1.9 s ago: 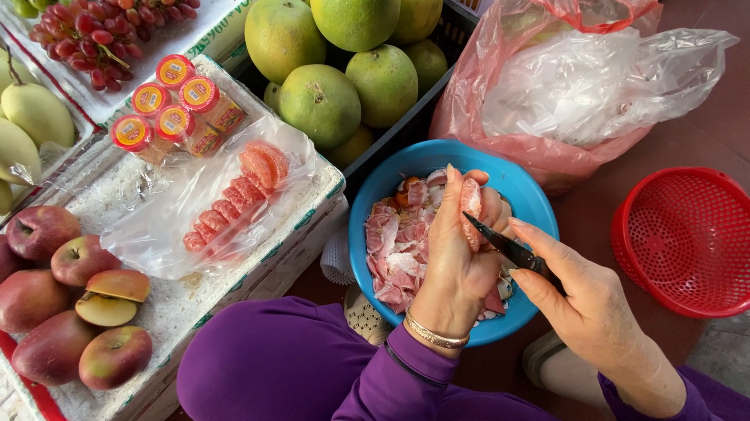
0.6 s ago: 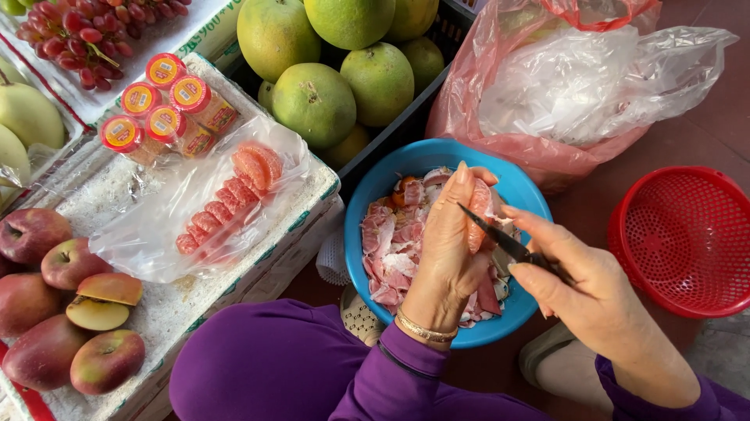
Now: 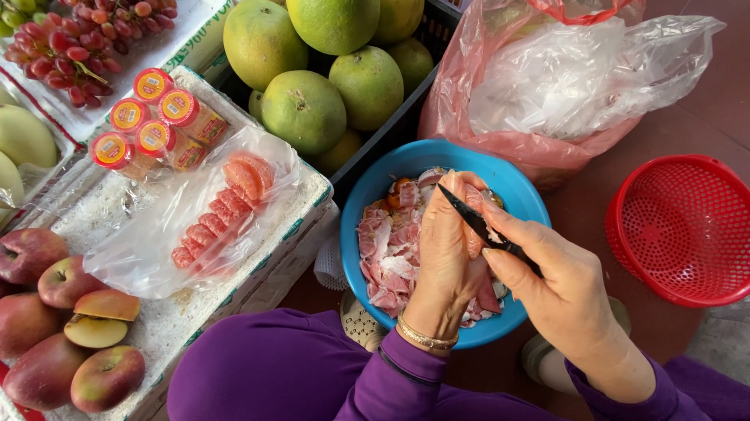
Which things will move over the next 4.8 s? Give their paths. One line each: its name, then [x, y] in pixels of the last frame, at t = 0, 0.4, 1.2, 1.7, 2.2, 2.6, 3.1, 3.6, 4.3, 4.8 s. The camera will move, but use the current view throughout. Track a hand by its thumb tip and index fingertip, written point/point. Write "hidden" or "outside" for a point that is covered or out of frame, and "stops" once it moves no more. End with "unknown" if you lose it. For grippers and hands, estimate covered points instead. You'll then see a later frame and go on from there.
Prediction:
small pointed paring knife: [495, 236] [530, 244] [456, 281] [450, 295] [450, 295] [450, 295] [450, 295] [450, 295] [458, 280] [533, 231]
peeled pink pomelo segment: [473, 216] [473, 226] [401, 204] [344, 246] [331, 244] [324, 218] [197, 176] [217, 172] [235, 185] [235, 185]
left hand: [445, 181]/[478, 187] [468, 183]/[488, 201] [371, 169]/[401, 182] [332, 222]/[345, 218] [320, 219]/[331, 219] [289, 212]/[302, 211] [63, 307]/[41, 289] [120, 273]/[92, 261] [413, 196]/[413, 190] [447, 199]/[443, 206]
right hand: [493, 262]/[491, 215] [547, 241]/[513, 220] [456, 297]/[458, 268] [442, 214]/[441, 207] [393, 248]/[382, 231] [339, 231]/[327, 207] [191, 176]/[200, 167] [214, 163]/[213, 147] [470, 298]/[457, 265] [534, 254]/[525, 242]

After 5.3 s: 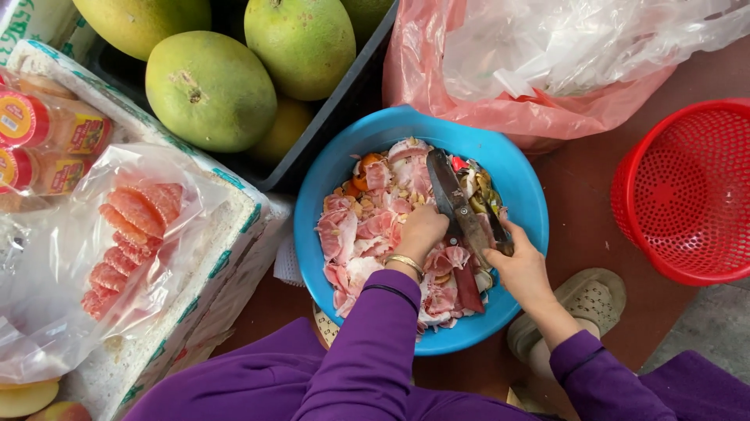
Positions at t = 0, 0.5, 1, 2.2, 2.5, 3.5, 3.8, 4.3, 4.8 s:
small pointed paring knife: [500, 233] [519, 243] [522, 238] hidden hidden hidden hidden hidden [491, 253]
pomelo segment with white pith and membrane: hidden hidden hidden hidden hidden [359, 159] [364, 159] [373, 158] [380, 157]
wide knife with brown wooden handle: [472, 232] [472, 232] [472, 232] [475, 223] [484, 227] [484, 227] [486, 217] [517, 196] [517, 196]
large knife with red handle: [454, 232] [454, 232] [454, 232] [454, 232] [454, 232] [454, 232] [468, 218] [486, 243] [486, 243]
left hand: [440, 222]/[440, 223] [430, 190]/[432, 186] [431, 167]/[426, 157] [365, 206]/[374, 206] [354, 223]/[357, 218] [353, 161]/[363, 145] [357, 162]/[370, 149] [364, 167]/[376, 148] [359, 174]/[386, 147]
right hand: [487, 251]/[502, 222] [505, 271]/[526, 235] [506, 269]/[526, 231] [508, 249]/[504, 214] [443, 241]/[445, 237] [456, 297]/[448, 272] [472, 258]/[470, 236] [465, 264]/[467, 249] [502, 282]/[487, 244]

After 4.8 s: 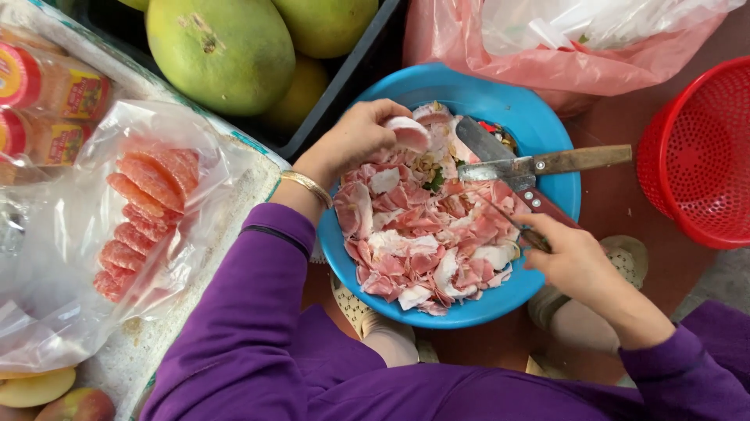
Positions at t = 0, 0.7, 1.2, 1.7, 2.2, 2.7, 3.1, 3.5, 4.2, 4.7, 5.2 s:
small pointed paring knife: [521, 228] [569, 222] [583, 277] [545, 328] [562, 342] [553, 336] [570, 327] [577, 314] [581, 310] [561, 300] [577, 287]
pomelo segment with white pith and membrane: [407, 132] [471, 171] [492, 240] [495, 257] [521, 287] [537, 294] [549, 288] [553, 295] [556, 305] [552, 310] [554, 302]
left hand: [387, 150]/[412, 122] [476, 145]/[472, 143] [470, 200]/[482, 219] [459, 218]/[484, 210] [483, 263]/[518, 231] [504, 267]/[534, 238] [517, 261]/[547, 237] [516, 260]/[549, 240] [533, 272]/[562, 256] [516, 278]/[556, 259] [533, 265]/[530, 246]
right hand: [532, 257]/[514, 220] [581, 259]/[580, 191] [631, 312]/[603, 258] [558, 377]/[555, 312] [579, 399]/[559, 315] [551, 387]/[571, 322] [574, 379]/[593, 305] [568, 364]/[592, 297] [581, 356]/[613, 294] [568, 344]/[605, 292] [608, 339]/[585, 280]

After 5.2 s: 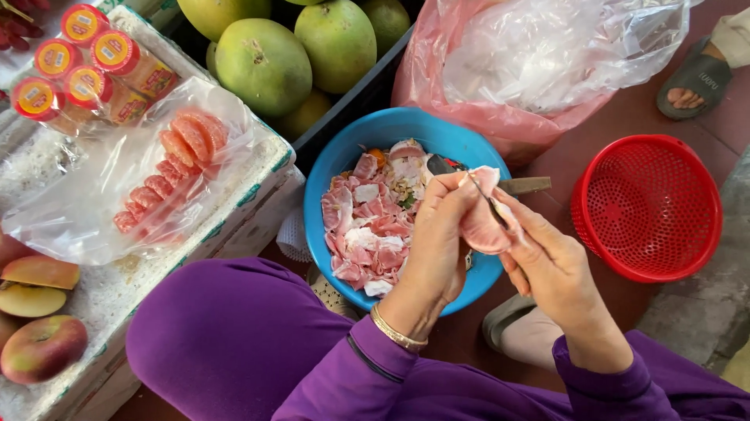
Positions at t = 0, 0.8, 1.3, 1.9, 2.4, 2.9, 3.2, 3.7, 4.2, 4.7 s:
small pointed paring knife: [500, 218] [495, 223] [509, 220] [559, 213] [499, 252] [468, 273] stops
pomelo segment with white pith and membrane: [483, 215] [480, 218] [487, 220] [482, 232] [479, 235] [467, 219] [503, 229] [494, 224] [480, 222] [487, 219]
left hand: [469, 186]/[469, 182] [471, 189]/[482, 181] [473, 194]/[487, 183] [487, 206]/[505, 195] [481, 187]/[493, 213] [465, 182]/[462, 187] [493, 195]/[488, 196] [497, 192]/[496, 200] [472, 196]/[496, 194] [494, 220]/[496, 198]
right hand: [515, 238]/[500, 199] [501, 250]/[501, 198] [513, 249]/[513, 200] [571, 195]/[532, 170] [460, 241]/[452, 230] [523, 235]/[506, 224] [530, 242]/[522, 233] [505, 233]/[500, 220] [500, 223]/[494, 221] [506, 223]/[492, 226]

